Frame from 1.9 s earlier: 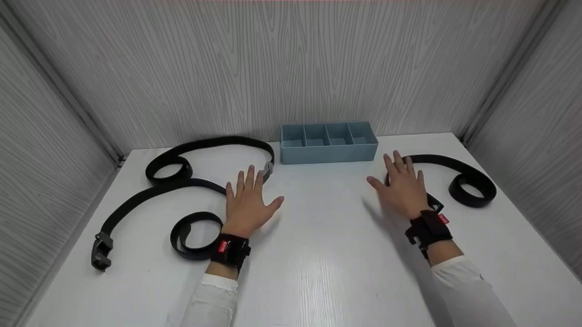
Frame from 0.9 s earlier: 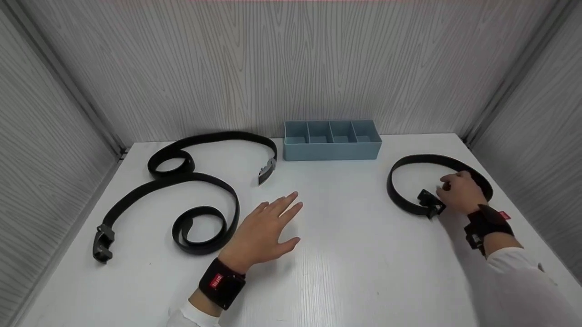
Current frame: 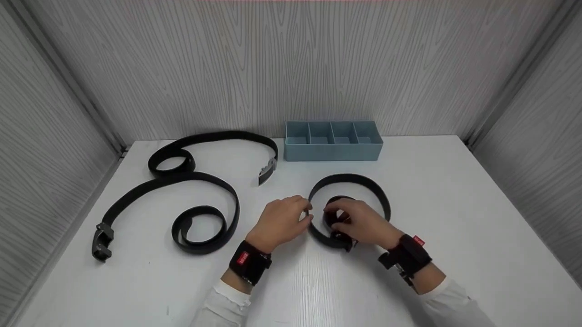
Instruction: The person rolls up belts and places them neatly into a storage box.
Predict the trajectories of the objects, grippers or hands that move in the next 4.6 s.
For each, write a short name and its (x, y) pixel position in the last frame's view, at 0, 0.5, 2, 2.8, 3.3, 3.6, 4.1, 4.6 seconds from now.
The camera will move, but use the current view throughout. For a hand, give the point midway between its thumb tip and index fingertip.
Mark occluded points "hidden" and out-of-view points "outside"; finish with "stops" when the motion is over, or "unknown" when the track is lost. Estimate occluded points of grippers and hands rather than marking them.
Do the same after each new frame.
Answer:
black belt with buckle: (347, 210) (334, 216) (332, 221) stops
left hand: (307, 209) (313, 208) (321, 193) (317, 197) (318, 192) (316, 194) (317, 190) (318, 196)
right hand: (325, 214) (336, 206) (330, 194) (328, 198) (334, 189) (331, 192) (331, 187) (332, 194)

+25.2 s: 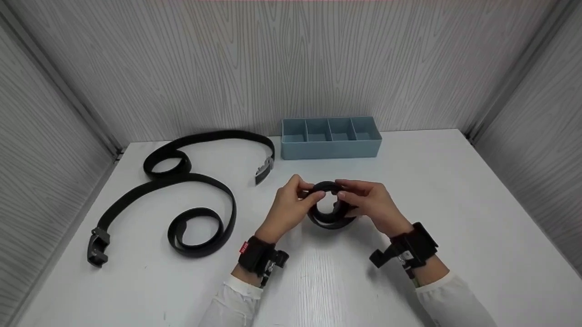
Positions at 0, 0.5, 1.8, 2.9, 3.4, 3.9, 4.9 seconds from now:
black belt with buckle: (330, 204) (330, 209) (330, 217) (328, 216) (327, 207) (326, 215) (331, 202)

